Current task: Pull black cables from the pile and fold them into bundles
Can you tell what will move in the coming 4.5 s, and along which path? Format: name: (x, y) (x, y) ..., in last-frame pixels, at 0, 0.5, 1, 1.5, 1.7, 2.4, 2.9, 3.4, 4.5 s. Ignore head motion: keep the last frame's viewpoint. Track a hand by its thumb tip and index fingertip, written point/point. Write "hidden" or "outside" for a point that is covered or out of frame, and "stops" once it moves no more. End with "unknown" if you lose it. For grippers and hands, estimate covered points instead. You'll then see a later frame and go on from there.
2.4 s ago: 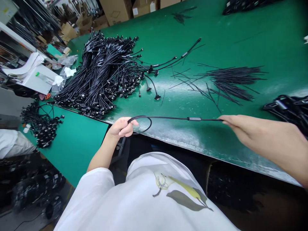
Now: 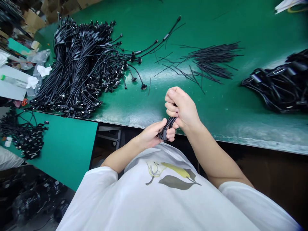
black cable: (168, 126) (149, 107) (151, 104) (175, 118) (175, 118) (153, 108) (154, 107) (171, 114) (173, 128)
left hand: (170, 116)/(175, 127) (153, 104)/(155, 108) (154, 104)/(156, 105) (175, 121)/(174, 126) (177, 121)/(175, 126) (153, 104)/(158, 110) (153, 102)/(159, 108) (170, 116)/(174, 124) (173, 129)/(171, 135)
right hand: (167, 91)/(171, 96) (160, 113)/(159, 105) (159, 120)/(153, 120) (167, 104)/(169, 119) (168, 104)/(169, 118) (161, 123)/(156, 123) (161, 122)/(159, 123) (170, 101)/(165, 112) (175, 130)/(182, 132)

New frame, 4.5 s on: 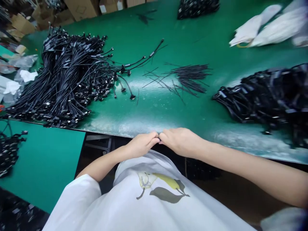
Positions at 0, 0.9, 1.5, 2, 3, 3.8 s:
black cable: (159, 137) (147, 114) (151, 117) (146, 138) (147, 115) (161, 118)
black twist tie: hidden (200, 78) (148, 123) (148, 122) (147, 121) hidden
left hand: (158, 138)/(157, 144) (148, 115)/(150, 121) (147, 120)/(152, 115) (152, 133)/(149, 136) (142, 122)/(149, 129) (162, 126)/(161, 121)
right hand: (160, 140)/(167, 140) (196, 81)/(194, 85) (152, 126)/(150, 126) (152, 134)/(152, 133) (147, 121)/(151, 127) (157, 115)/(163, 104)

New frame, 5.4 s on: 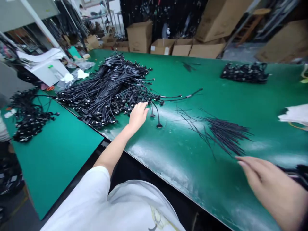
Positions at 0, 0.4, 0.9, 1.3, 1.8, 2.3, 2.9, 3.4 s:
bunch of black cables: hidden hidden (115, 96) (118, 88) (121, 86) (155, 102) (189, 109) (195, 106)
left hand: (146, 108)/(146, 103) (119, 91)/(113, 87) (115, 89)/(107, 91) (116, 96)/(114, 86) (122, 84)/(122, 76) (139, 128)/(154, 121) (180, 126)/(179, 135) (173, 110)/(177, 94)

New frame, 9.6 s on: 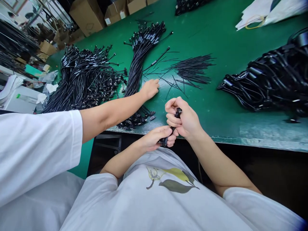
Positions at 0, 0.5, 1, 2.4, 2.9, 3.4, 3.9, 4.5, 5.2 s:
black cable: (172, 127) (169, 120) (172, 130) (146, 117) (148, 121) (151, 128) (148, 113) (143, 132) (142, 120)
black twist tie: hidden hidden hidden (154, 117) (152, 117) (149, 117) (147, 117) (144, 131) hidden
left hand: (174, 129)/(176, 135) (169, 126)/(171, 127) (172, 122)/(175, 131) (144, 114)/(149, 115) (148, 123)/(153, 126) (153, 123)/(150, 131) (141, 113)/(149, 113) (133, 115)/(147, 128) (142, 120)/(150, 121)
right hand: (177, 93)/(169, 107) (183, 97)/(170, 107) (174, 98)/(175, 105) (156, 115)/(157, 118) (150, 128)/(146, 126) (153, 128)/(155, 128) (149, 117)/(151, 119) (146, 131)/(151, 134) (143, 127)/(153, 135)

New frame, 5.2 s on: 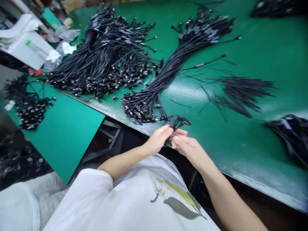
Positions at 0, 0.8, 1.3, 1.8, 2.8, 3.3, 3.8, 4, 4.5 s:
bunch of black cables: (171, 67) (171, 67) (171, 67) (170, 69) (171, 75) stops
black cable: (174, 127) (207, 141) hidden hidden hidden hidden hidden hidden hidden
large pile of black cables: (107, 55) (107, 55) (107, 55) (107, 55) (107, 55) (107, 55) (103, 60) (100, 55) (99, 53)
left hand: (177, 128)/(181, 131) (204, 140)/(199, 152) (202, 142)/(203, 142) (139, 89)/(138, 87) (141, 72)/(142, 69) (116, 65)/(103, 56) (116, 64)/(102, 57) (110, 65)/(96, 57) (106, 67)/(94, 61)
right hand: (176, 137)/(181, 149) (217, 124)/(211, 124) unknown

